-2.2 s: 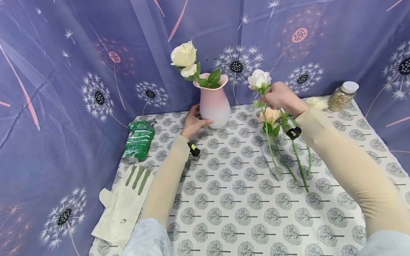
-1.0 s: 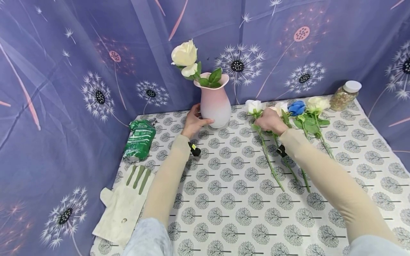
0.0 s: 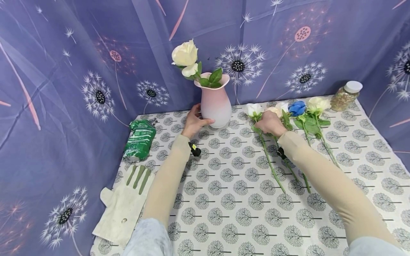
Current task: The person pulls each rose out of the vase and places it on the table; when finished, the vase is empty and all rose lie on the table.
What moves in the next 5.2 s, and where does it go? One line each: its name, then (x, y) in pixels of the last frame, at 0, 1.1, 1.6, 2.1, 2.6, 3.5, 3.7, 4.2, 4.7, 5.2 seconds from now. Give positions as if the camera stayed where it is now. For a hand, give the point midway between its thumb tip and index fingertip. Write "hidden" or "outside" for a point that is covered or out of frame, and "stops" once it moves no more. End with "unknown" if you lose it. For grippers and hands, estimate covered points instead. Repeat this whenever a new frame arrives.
right hand: (261, 128) (262, 122) (260, 111) (256, 97) (243, 84) (211, 73) (208, 72) (203, 73) (199, 76) (199, 77)

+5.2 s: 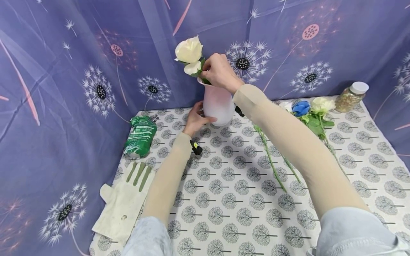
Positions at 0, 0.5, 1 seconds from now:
large cream rose: (198, 69) (201, 67) (205, 62)
right hand: (203, 74) (206, 70) (210, 64)

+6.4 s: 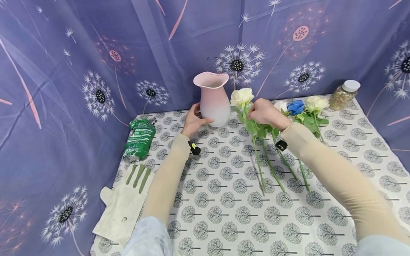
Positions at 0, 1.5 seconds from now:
large cream rose: (252, 132) (251, 144)
right hand: (249, 119) (251, 132)

